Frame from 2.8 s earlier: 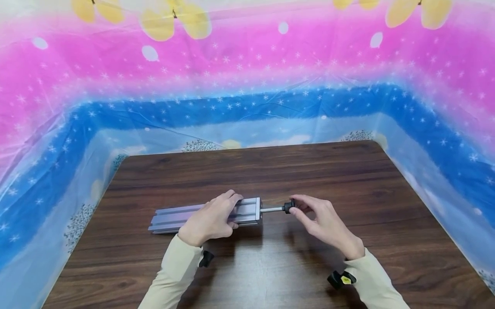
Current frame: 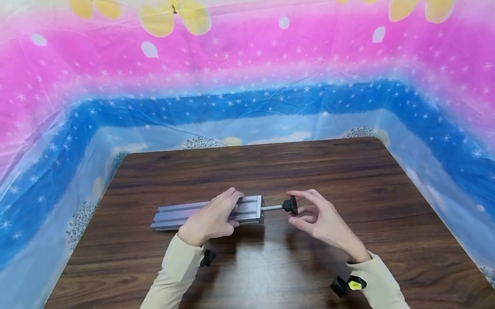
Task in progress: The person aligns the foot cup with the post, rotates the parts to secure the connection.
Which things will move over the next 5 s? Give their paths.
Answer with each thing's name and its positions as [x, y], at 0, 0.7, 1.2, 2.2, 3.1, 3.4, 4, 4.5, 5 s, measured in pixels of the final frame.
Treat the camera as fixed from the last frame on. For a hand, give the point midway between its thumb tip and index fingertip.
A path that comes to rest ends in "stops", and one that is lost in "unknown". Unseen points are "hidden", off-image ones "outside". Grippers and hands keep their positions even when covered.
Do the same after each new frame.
right hand: [282, 204] [285, 205] [286, 204] [284, 203] [288, 206] [290, 208] [290, 206] [290, 213] [290, 207]

